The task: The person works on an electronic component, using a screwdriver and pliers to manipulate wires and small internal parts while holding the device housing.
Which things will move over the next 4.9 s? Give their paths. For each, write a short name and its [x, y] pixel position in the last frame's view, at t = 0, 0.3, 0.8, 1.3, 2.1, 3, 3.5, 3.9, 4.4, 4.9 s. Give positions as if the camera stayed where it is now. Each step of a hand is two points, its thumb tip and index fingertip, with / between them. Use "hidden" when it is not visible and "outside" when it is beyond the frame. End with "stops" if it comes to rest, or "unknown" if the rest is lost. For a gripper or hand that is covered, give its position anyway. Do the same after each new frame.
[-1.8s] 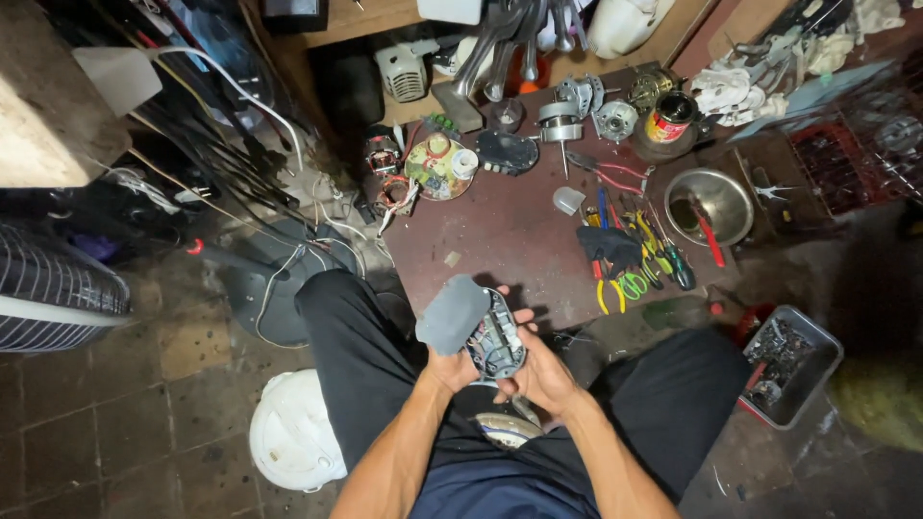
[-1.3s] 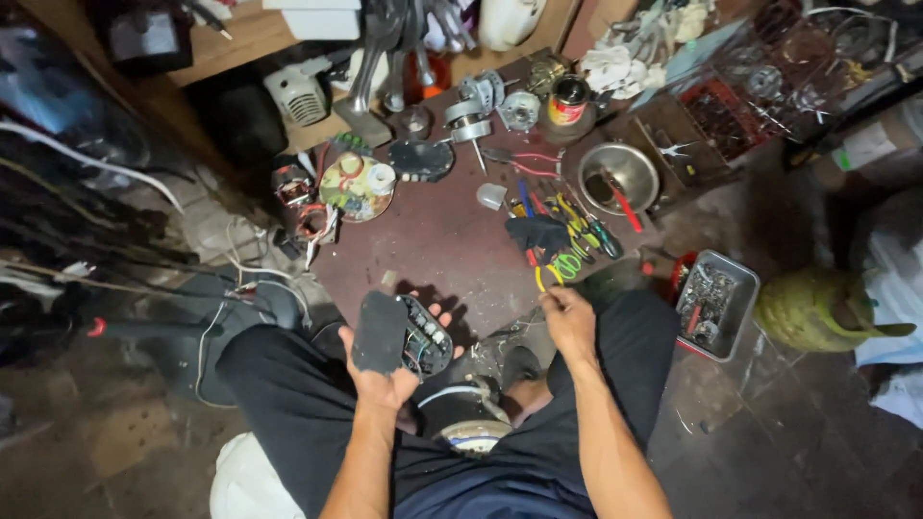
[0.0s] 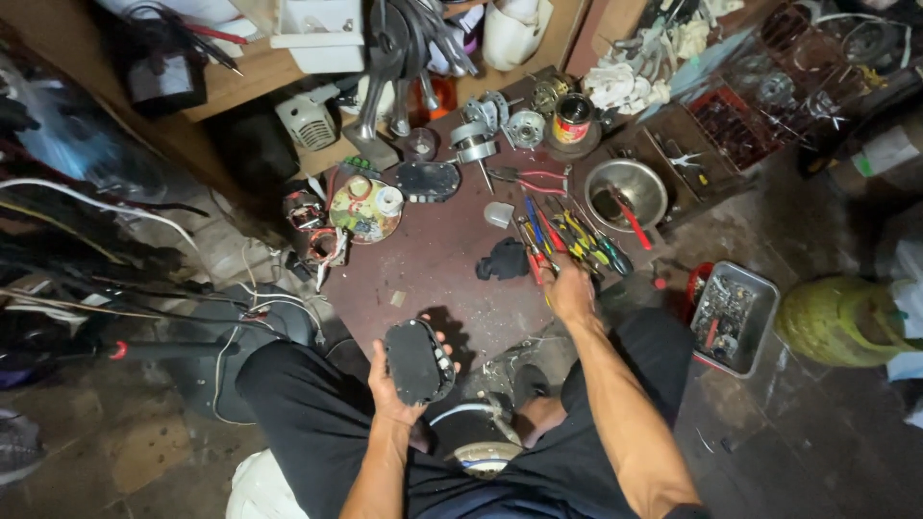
dark oval device housing: [424, 363] [431, 354] [429, 334] [425, 317] stops
flat gray cover plate: [410, 362] [420, 353] [420, 332] [416, 316] stops
small clear plastic cup: [498, 215] [498, 215] [498, 215] [516, 212] [475, 316] [322, 500] hidden hidden hidden hidden
round white cooker lid: [263, 490] [263, 490] [263, 490] [263, 490] [269, 514] outside outside outside [243, 507] [256, 516]
left hand: [376, 340]/[426, 324] [381, 339]/[422, 326] [419, 315]/[401, 315] [395, 330]/[371, 320] outside outside outside/[172, 515] outside [311, 508]/outside [273, 486]/[268, 498]
right hand: [544, 269]/[552, 257] [528, 249]/[536, 241] [492, 223]/[515, 206] [516, 225]/[523, 215] [481, 337]/[459, 320] outside/[290, 503] outside outside [405, 433]/[395, 424] [504, 327]/[499, 315]

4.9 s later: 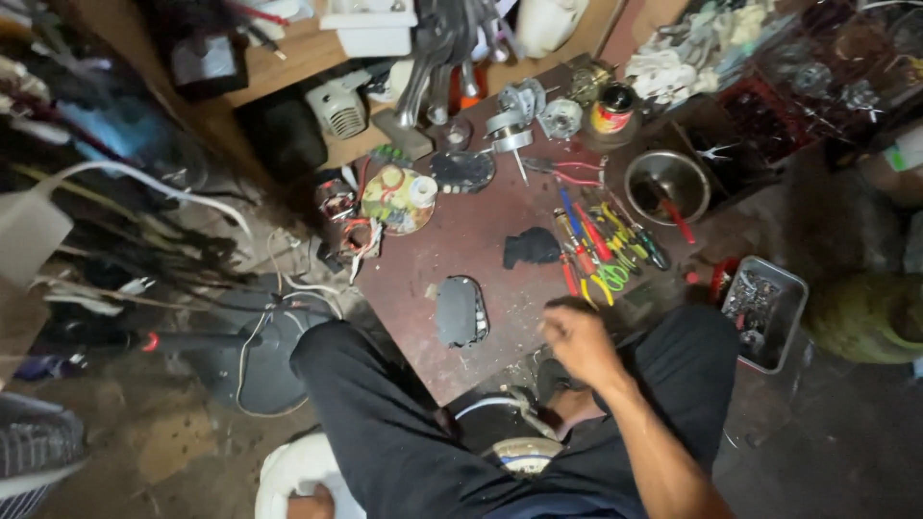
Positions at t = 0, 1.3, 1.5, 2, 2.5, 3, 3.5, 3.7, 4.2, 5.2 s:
dark oval device housing: [463, 313] [475, 316] [475, 328] [476, 334] [471, 336] stops
flat gray cover plate: [457, 311] [463, 319] [465, 329] [471, 334] [468, 334] [461, 336] [466, 334] [468, 331] [467, 334] [460, 330]
red-handled screwdriver: [567, 268] [567, 303] [541, 333] [525, 354] [538, 362] [538, 367] [526, 346] [531, 336] [549, 332] [546, 311]
left hand: [302, 480]/[297, 492] [459, 320]/[453, 301] [463, 329]/[457, 309] [477, 331]/[465, 310] [478, 336]/[480, 316] [482, 330]/[475, 318] [482, 328]/[477, 317] [482, 328]/[476, 315] [481, 330]/[474, 318] [480, 332]/[465, 317]
right hand: [549, 325]/[541, 313] [568, 313]/[558, 294] [548, 353]/[543, 319] [531, 372]/[521, 345] [545, 359]/[521, 358] [543, 353]/[530, 369] [527, 359]/[537, 356] [538, 353]/[542, 342] [518, 333]/[516, 323] [478, 322]/[488, 324]

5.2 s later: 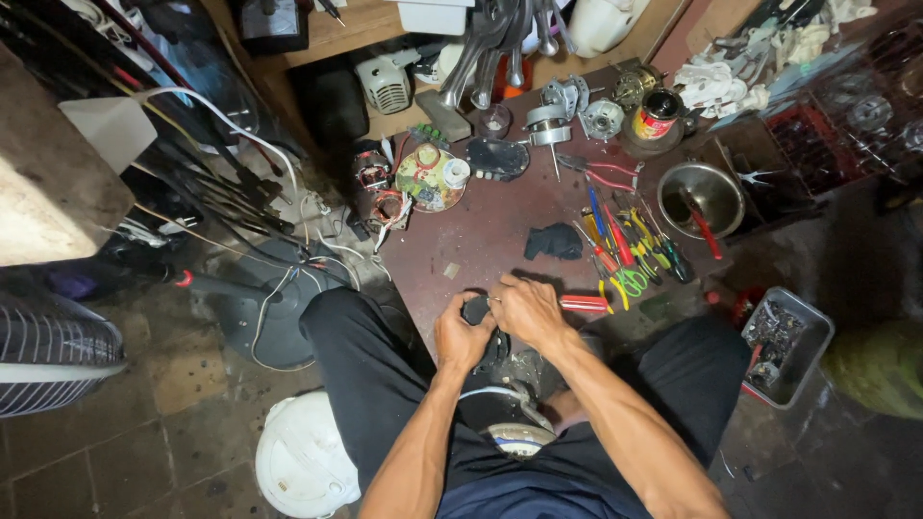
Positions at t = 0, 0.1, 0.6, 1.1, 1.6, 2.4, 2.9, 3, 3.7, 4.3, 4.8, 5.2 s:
flat gray cover plate: [473, 310] [470, 310] [460, 325] [476, 324] [535, 274] [524, 283] stops
red-handled screwdriver: [560, 301] [558, 304] [577, 280] [571, 259] stops
left hand: [492, 315]/[480, 298] [489, 314]/[474, 299] [453, 297]/[452, 299] [450, 288]/[472, 291] [451, 286]/[482, 290] [408, 290]/[470, 274] [407, 295]/[465, 276] [408, 296]/[463, 276] [448, 298]/[460, 278] [446, 302]/[453, 278] [431, 296]/[445, 278] [424, 294]/[447, 281]
right hand: [492, 304]/[501, 307] [494, 300]/[498, 305] [519, 269]/[522, 259] [475, 365]/[469, 286] [522, 300]/[535, 260] [484, 337]/[495, 321] [493, 336]/[502, 322] [495, 336]/[504, 323] [511, 326]/[506, 309] [500, 341]/[499, 336] [515, 342]/[512, 323] [501, 354]/[502, 332]

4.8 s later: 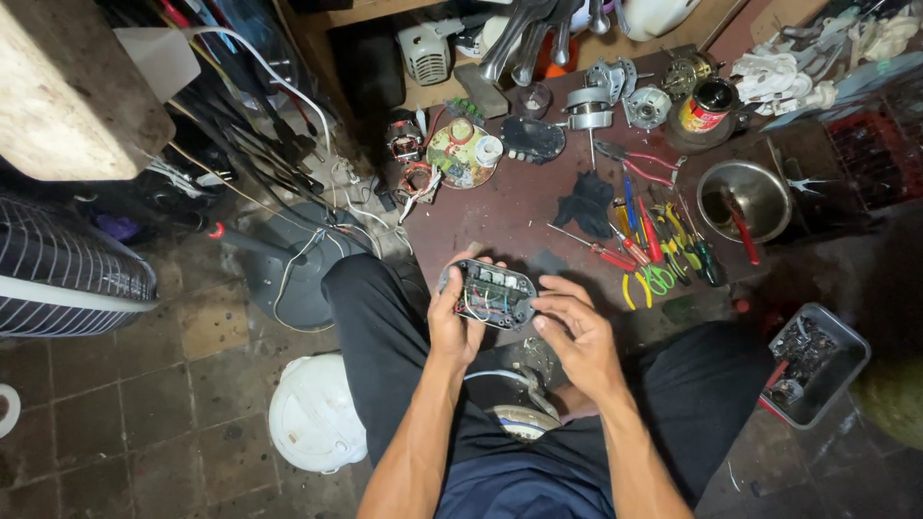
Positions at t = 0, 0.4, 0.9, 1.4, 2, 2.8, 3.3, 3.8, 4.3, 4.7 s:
push-button switch assembly with colored wires: [493, 293] [493, 294] [505, 300] [553, 267] [578, 264] [532, 300] [516, 301] [458, 281] [492, 267] [513, 265]
left hand: [454, 269]/[470, 254] [447, 267]/[472, 256] [459, 275]/[478, 258] [450, 268]/[478, 257] [468, 268]/[461, 264] [533, 311]/[522, 283] [524, 318]/[502, 285] [478, 284]/[459, 277] [500, 269]/[484, 262] [523, 279]/[500, 254]
right hand: [534, 323]/[533, 304] [519, 333]/[523, 312] [521, 332]/[520, 320] [565, 301]/[556, 300] [596, 301]/[588, 301] [588, 318]/[575, 315] [557, 324]/[550, 311] [663, 274]/[656, 267] [648, 252]/[643, 243] [655, 256]/[675, 240]

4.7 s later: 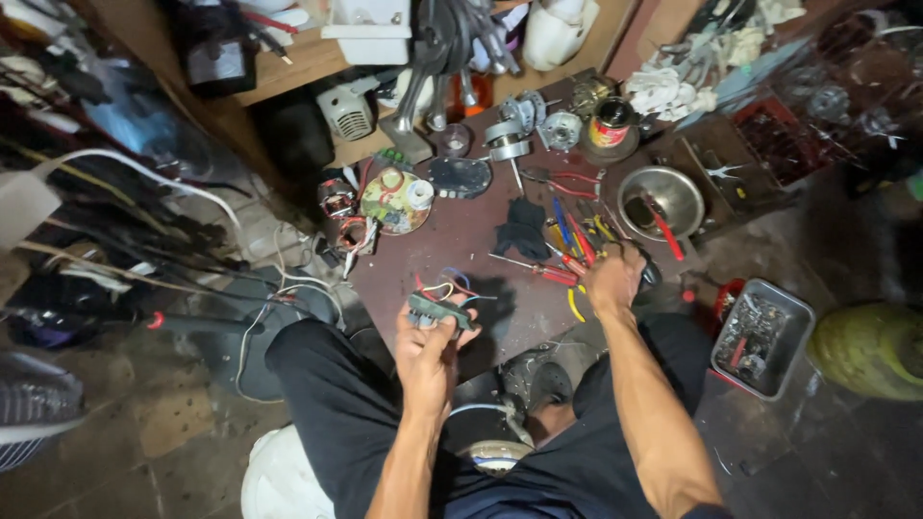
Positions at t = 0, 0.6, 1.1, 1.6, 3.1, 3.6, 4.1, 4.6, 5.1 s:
push-button switch assembly with colored wires: [440, 308] [446, 322] [436, 323] [445, 311] [463, 336] [459, 348] [451, 351] [452, 366] [449, 378]
yellow-and-black pliers: [603, 235] [600, 234] [593, 232] [577, 296] [522, 359] [519, 371] [522, 379] [506, 397] [512, 405]
left hand: [451, 320]/[427, 299] [457, 330]/[436, 305] [448, 331]/[428, 295] [458, 321]/[436, 297] [477, 347]/[458, 317] [469, 365]/[459, 332] [461, 370]/[452, 333] [440, 373]/[455, 345] [440, 385]/[462, 362]
right hand: [590, 266]/[605, 249] [593, 254]/[604, 244] [597, 244]/[600, 242] [565, 310]/[552, 298] [514, 364]/[518, 326] [505, 375]/[500, 344] [528, 379]/[522, 332] [497, 410]/[496, 420] [507, 413]/[498, 388]

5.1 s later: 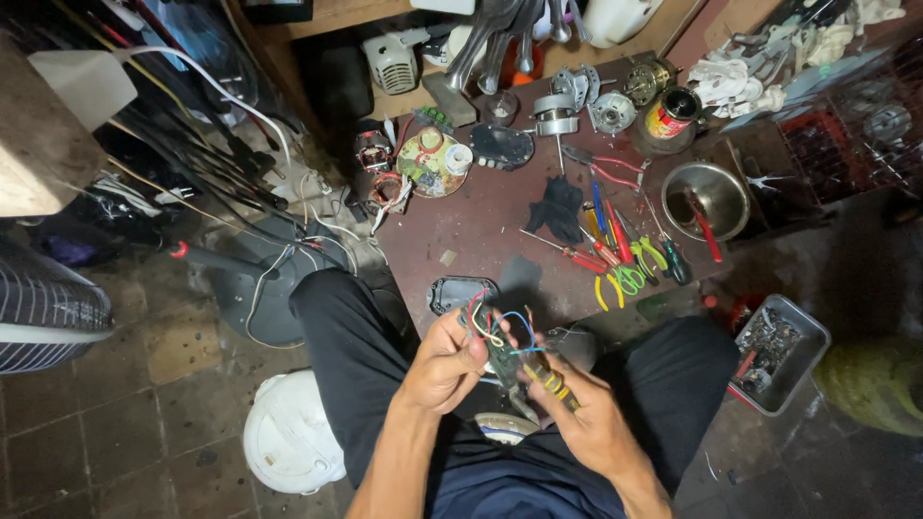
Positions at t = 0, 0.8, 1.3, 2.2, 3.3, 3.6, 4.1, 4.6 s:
yellow-and-black pliers: [549, 379] [540, 378] [534, 389] [539, 376] [554, 372] [562, 370] [548, 371] [567, 369]
left hand: [484, 348]/[504, 330] [477, 343]/[501, 330] [470, 355]/[502, 337] [478, 339]/[501, 323] [486, 336]/[501, 318] [494, 342]/[497, 311] [487, 333]/[494, 313] [518, 357]/[506, 327]
right hand: [537, 387]/[530, 362] [524, 391]/[519, 398] [518, 410]/[507, 418] [527, 391]/[513, 394] [555, 386]/[553, 329] [589, 388]/[563, 327] [538, 384]/[540, 348] [587, 386]/[572, 327]

